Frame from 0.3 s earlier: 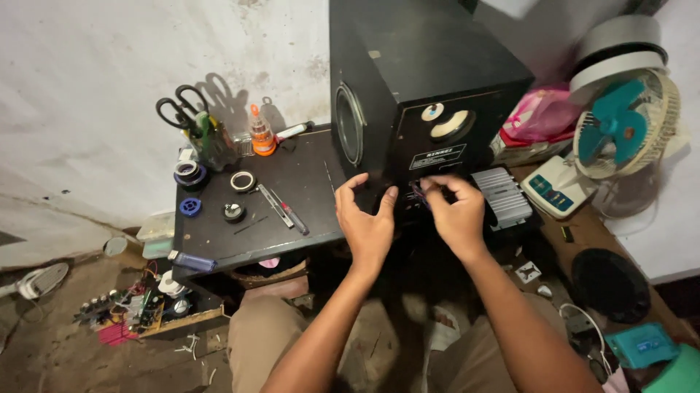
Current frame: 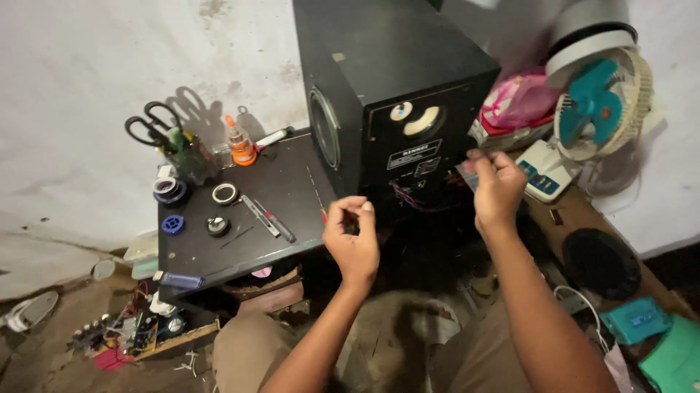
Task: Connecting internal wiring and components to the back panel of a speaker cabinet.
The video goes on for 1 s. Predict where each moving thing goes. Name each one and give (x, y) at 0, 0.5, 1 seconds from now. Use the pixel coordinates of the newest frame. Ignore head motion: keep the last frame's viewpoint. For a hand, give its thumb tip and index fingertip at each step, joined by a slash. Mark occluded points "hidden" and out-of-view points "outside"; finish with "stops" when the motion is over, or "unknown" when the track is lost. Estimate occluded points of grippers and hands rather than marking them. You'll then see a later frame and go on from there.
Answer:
purple wire bundle: (421, 203) (415, 203) (403, 202)
left hand: (367, 204)/(365, 200) (419, 203)/(423, 211) (412, 203)/(422, 209)
right hand: (475, 154)/(469, 157) (450, 204)/(440, 194) (429, 219)/(421, 216)

